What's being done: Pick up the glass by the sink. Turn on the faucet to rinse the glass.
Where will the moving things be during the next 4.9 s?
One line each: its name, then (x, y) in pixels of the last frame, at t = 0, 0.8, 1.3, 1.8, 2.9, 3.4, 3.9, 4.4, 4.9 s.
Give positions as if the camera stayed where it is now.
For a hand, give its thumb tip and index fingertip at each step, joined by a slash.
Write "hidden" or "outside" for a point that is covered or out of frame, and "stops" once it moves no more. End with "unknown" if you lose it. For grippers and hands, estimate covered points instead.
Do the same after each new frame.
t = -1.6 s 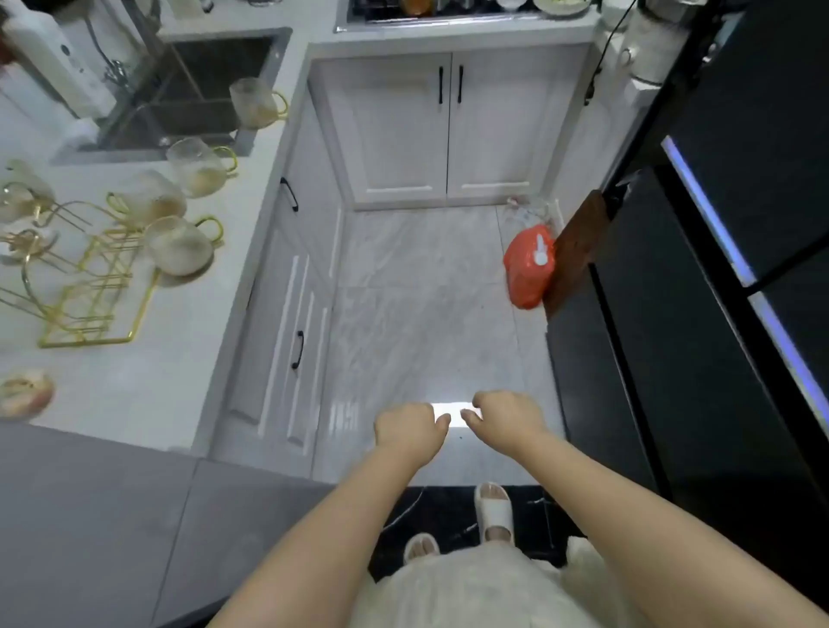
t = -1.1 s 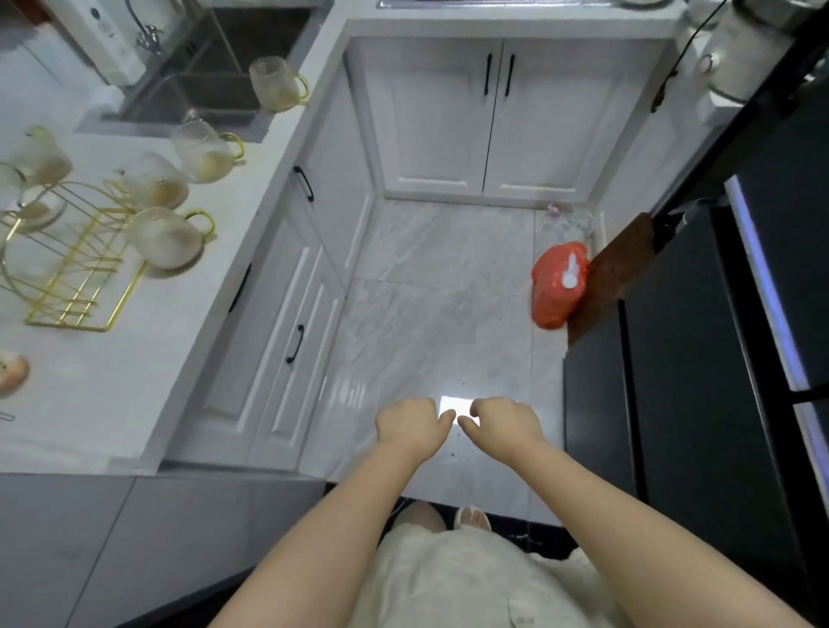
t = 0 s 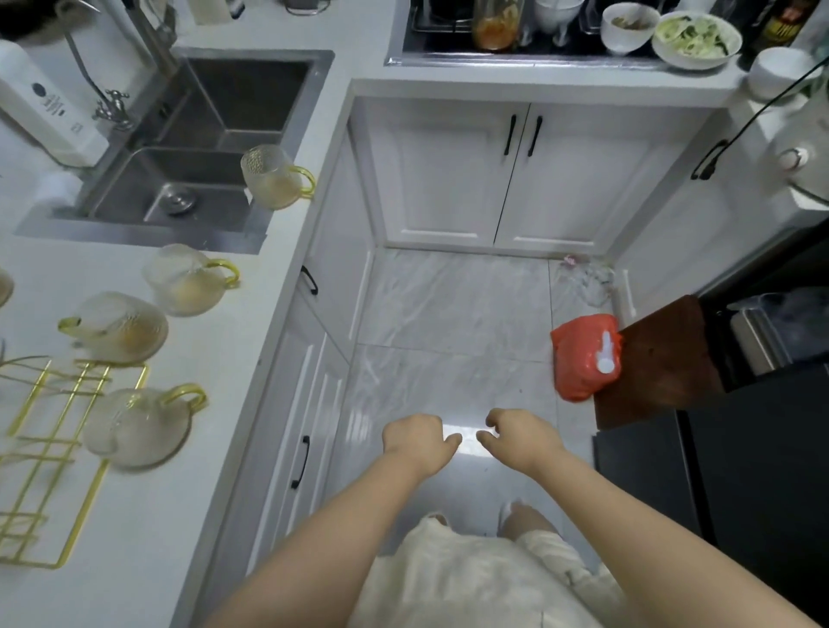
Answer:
left hand: (453, 427)/(431, 431) (496, 296)/(475, 311) (472, 239)/(456, 257) (449, 187)/(436, 206) (429, 143)/(419, 165) (355, 89)/(345, 110) (299, 77)/(287, 98) (261, 123)/(228, 145) (253, 145)/(224, 163)
right hand: (481, 423)/(488, 413) (522, 291)/(525, 289) (499, 231)/(502, 230) (470, 173)/(473, 175) (438, 125)/(441, 132) (357, 81)/(356, 87) (301, 77)/(292, 84) (285, 129)/(253, 136) (281, 158)/(229, 163)

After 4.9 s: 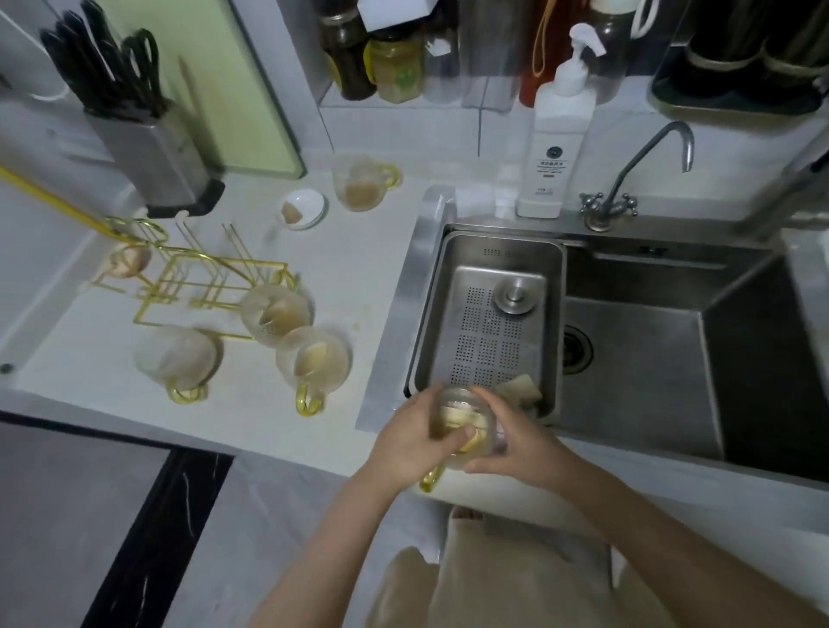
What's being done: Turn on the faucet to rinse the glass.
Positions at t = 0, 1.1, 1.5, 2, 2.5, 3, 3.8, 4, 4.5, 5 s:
textured glass cup with gold handle: (461, 425) (666, 361) (673, 350) (685, 326) (687, 335) (696, 328) (724, 297) (724, 283) (725, 272) (726, 275)
metal faucet handle: (813, 218) (813, 218) (813, 218) (813, 218) (813, 218) (813, 218) (813, 218) (813, 218) outside outside
left hand: (471, 426)/(452, 382) (666, 370)/(646, 324) (683, 334)/(654, 314) (692, 314)/(673, 256) (696, 291)/(654, 259) (707, 253)/(677, 290) (710, 300)/(708, 301) (717, 285)/(724, 283) (722, 267)/(724, 266) (723, 271)/(724, 267)
right hand: (460, 469)/(466, 385) (675, 374)/(714, 315) (687, 383)/(741, 311) (731, 314)/(741, 281) (760, 300)/(727, 296) (733, 322)/(740, 284) (750, 308)/(768, 259) (812, 253)/(808, 242) outside outside

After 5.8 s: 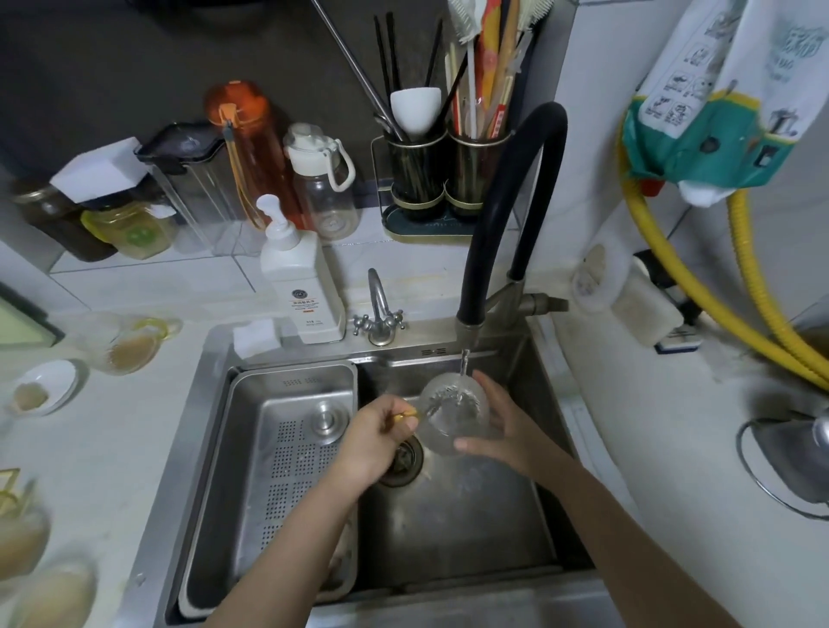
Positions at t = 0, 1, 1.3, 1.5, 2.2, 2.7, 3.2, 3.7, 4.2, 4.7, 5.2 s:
textured glass cup with gold handle: (453, 412) (474, 398) (459, 384) (450, 404) (466, 395) (467, 395) (475, 398) (453, 397) (442, 392) (437, 398) (427, 381)
left hand: (414, 420)/(415, 417) (475, 430)/(452, 360) (453, 410)/(428, 348) (447, 433)/(421, 369) (460, 429)/(440, 360) (464, 376)/(449, 392) (463, 349)/(442, 390) (440, 369)/(439, 357) (439, 367)/(395, 336) (453, 369)/(404, 327) (429, 349)/(413, 353)
right hand: (455, 447)/(466, 376) (478, 422)/(482, 371) (456, 405)/(461, 351) (447, 425)/(450, 372) (466, 417)/(471, 366) (466, 371)/(461, 362) (471, 367)/(464, 377) (453, 388)/(454, 353) (471, 367)/(464, 380) (464, 370)/(464, 380) (462, 409)/(443, 382)

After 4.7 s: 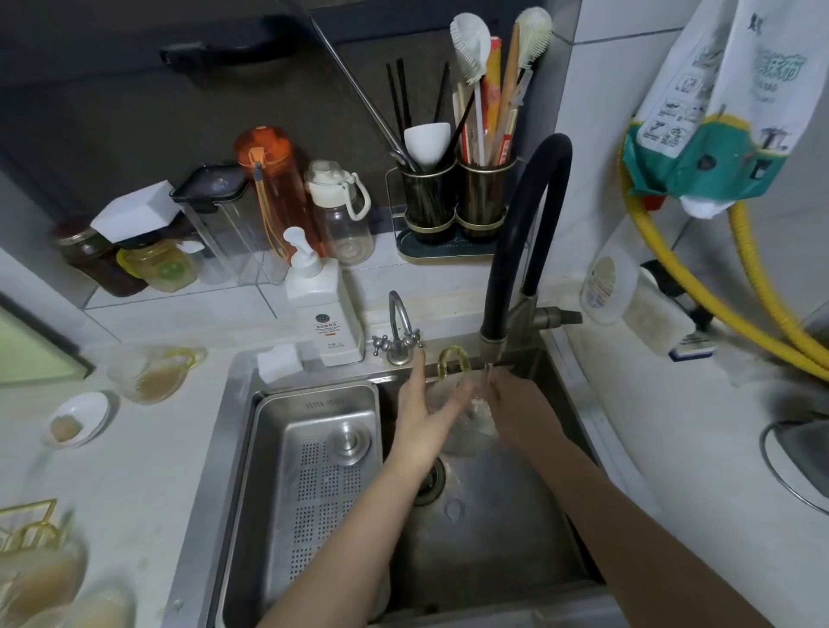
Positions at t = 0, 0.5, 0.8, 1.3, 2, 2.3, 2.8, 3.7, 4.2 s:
textured glass cup with gold handle: (462, 412) (451, 395) (469, 394) (475, 406) (473, 416) (468, 400) (470, 410) (476, 400) (482, 404)
left hand: (478, 383)/(426, 345) (452, 365)/(436, 369) (474, 360)/(461, 360) (475, 360)/(456, 347) (475, 378)/(450, 360) (462, 366)/(453, 358) (461, 368)/(466, 381) (464, 363)/(473, 377) (469, 359)/(486, 382)
right hand: (486, 384)/(486, 394) (487, 422)/(467, 396) (456, 427)/(445, 418) (477, 380)/(460, 382) (474, 386)/(457, 383) (471, 384)/(455, 387) (465, 369)/(445, 383) (460, 392)/(448, 391) (462, 394)/(453, 390)

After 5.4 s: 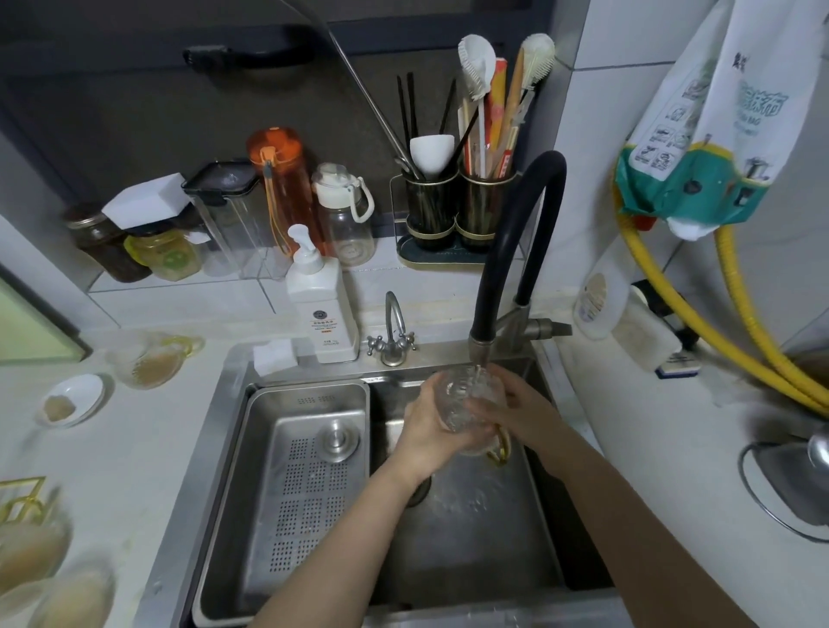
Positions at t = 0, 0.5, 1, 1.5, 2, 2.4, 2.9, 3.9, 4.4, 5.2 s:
textured glass cup with gold handle: (470, 405) (467, 408) (466, 412) (479, 406) (492, 389) (477, 404) (455, 452) (439, 489) (437, 500) (453, 502)
left hand: (492, 432)/(452, 373) (457, 421)/(441, 365) (482, 440)/(444, 382) (513, 420)/(460, 373) (525, 407)/(473, 358) (500, 425)/(462, 374) (462, 442)/(444, 423) (434, 456)/(418, 463) (427, 473)/(417, 427) (442, 481)/(415, 424)
right hand: (461, 400)/(464, 371) (466, 408)/(461, 377) (475, 404)/(474, 369) (511, 383)/(500, 371) (529, 343)/(556, 328) (521, 372)/(528, 335) (442, 474)/(473, 405) (452, 455)/(462, 453) (442, 461)/(464, 456) (457, 492)/(470, 445)

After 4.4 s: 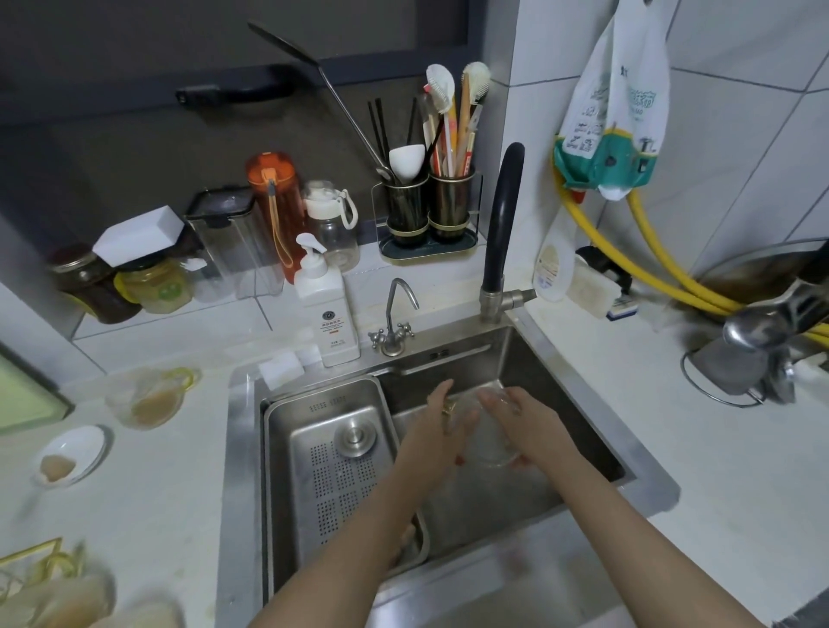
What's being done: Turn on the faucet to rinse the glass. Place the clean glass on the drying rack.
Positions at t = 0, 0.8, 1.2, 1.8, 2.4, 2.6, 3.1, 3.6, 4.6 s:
textured glass cup with gold handle: (484, 427) (497, 425) (473, 401) (244, 547) outside outside outside outside outside
left hand: (475, 402)/(451, 377) (487, 407)/(450, 374) (480, 406)/(439, 383) (234, 578)/(209, 563) outside outside outside outside outside
right hand: (483, 393)/(493, 393) (500, 415)/(496, 382) (487, 412)/(485, 373) (255, 563)/(241, 494) outside outside outside outside outside

